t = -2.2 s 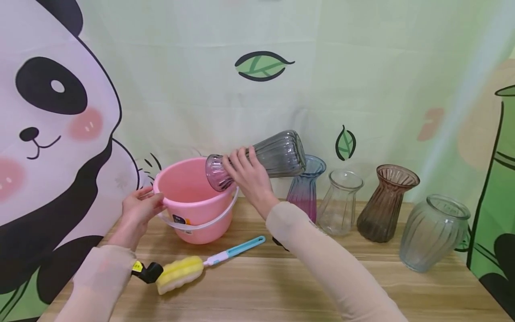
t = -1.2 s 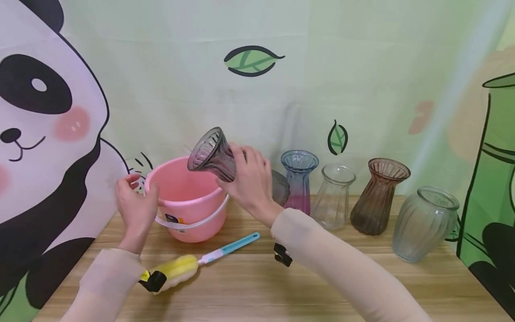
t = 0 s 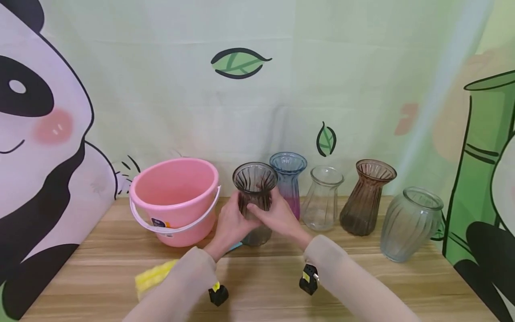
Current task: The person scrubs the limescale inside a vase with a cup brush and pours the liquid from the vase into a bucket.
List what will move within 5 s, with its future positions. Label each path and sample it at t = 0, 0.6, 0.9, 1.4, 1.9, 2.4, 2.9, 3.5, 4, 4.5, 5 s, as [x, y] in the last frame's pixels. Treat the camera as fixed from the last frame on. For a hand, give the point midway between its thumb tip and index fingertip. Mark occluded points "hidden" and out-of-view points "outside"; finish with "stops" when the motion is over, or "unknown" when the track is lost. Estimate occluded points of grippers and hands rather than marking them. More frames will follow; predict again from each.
smoky gray ribbed glass vase: [255, 204] [250, 193] [248, 194] stops
blue and purple glass vase: [287, 187] [287, 187] [287, 187] [287, 187] [287, 187] [285, 190] [285, 195] [281, 212] [274, 236] [270, 251] [270, 249]
left hand: [252, 199] [247, 188] [247, 188] [244, 186] [239, 207] [245, 229] [255, 223] [270, 209] [268, 230] [266, 243] [254, 244]
right hand: [253, 190] [272, 200] [284, 198] [291, 194] [290, 187] [286, 177] [282, 180] [277, 198] [268, 218] [264, 232] [267, 234]

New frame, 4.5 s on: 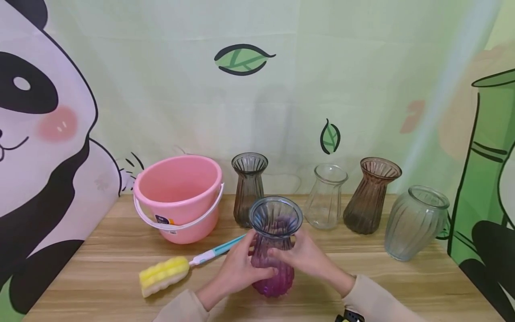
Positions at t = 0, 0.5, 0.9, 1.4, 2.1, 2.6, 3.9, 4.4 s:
yellow sponge cup brush with blue handle: [197, 260] [197, 260] [197, 260] [196, 259] [201, 246] [202, 242] [195, 175] [235, 186]
left hand: [270, 241] [257, 241] [240, 234] [243, 236] [245, 211] [217, 183] [110, 145] [189, 134]
right hand: [267, 230] [271, 232] [273, 239] stops

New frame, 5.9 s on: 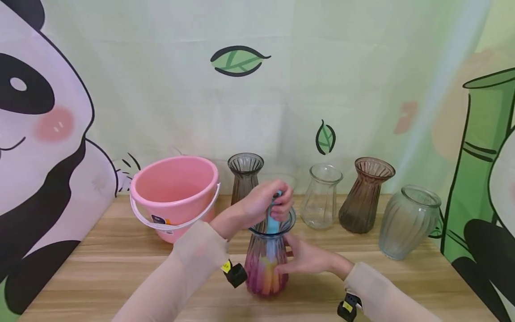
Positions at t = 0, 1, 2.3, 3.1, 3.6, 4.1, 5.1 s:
yellow sponge cup brush with blue handle: [271, 244] [267, 217] [268, 244] [262, 211] [266, 238] [266, 247] [260, 210]
left hand: [277, 194] [268, 164] [269, 193] [260, 155] [264, 187] [267, 196] [257, 153]

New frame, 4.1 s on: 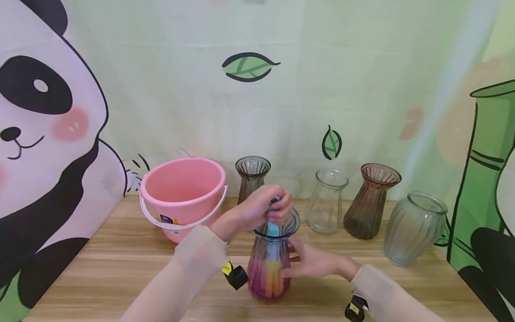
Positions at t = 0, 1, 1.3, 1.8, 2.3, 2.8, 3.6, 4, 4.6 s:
yellow sponge cup brush with blue handle: [273, 248] [268, 211] [269, 218] [273, 246] [272, 247] [271, 221] [272, 238] [270, 247] [270, 240]
left hand: [275, 198] [267, 155] [267, 166] [275, 195] [273, 194] [271, 167] [273, 183] [274, 191] [272, 184]

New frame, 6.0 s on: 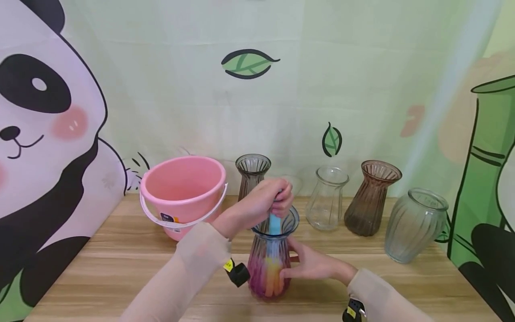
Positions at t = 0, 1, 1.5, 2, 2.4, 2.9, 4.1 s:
yellow sponge cup brush with blue handle: [273, 244] [269, 210] [273, 230] [275, 246] [275, 243] [272, 208] [275, 245]
left hand: [278, 191] [268, 153] [271, 175] [280, 194] [278, 190] [272, 154] [280, 193]

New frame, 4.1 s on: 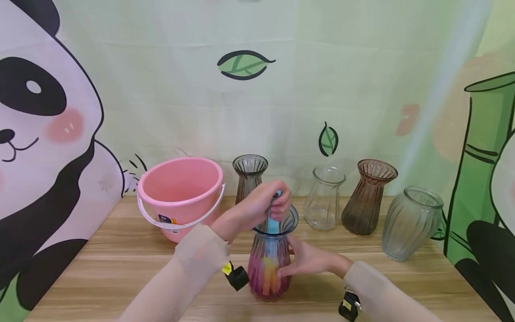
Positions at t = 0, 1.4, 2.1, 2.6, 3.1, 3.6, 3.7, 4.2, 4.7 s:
yellow sponge cup brush with blue handle: [272, 244] [208, 167] [153, 212] [168, 236] [180, 255] [192, 263] [192, 264] stops
left hand: [276, 193] [136, 117] [87, 167] [200, 183] [244, 216] [250, 233] [251, 237] [249, 245] [240, 234]
right hand: [271, 247] [271, 247] [271, 247] [270, 246] [271, 245] [271, 246] [271, 246] [273, 243] [269, 234]

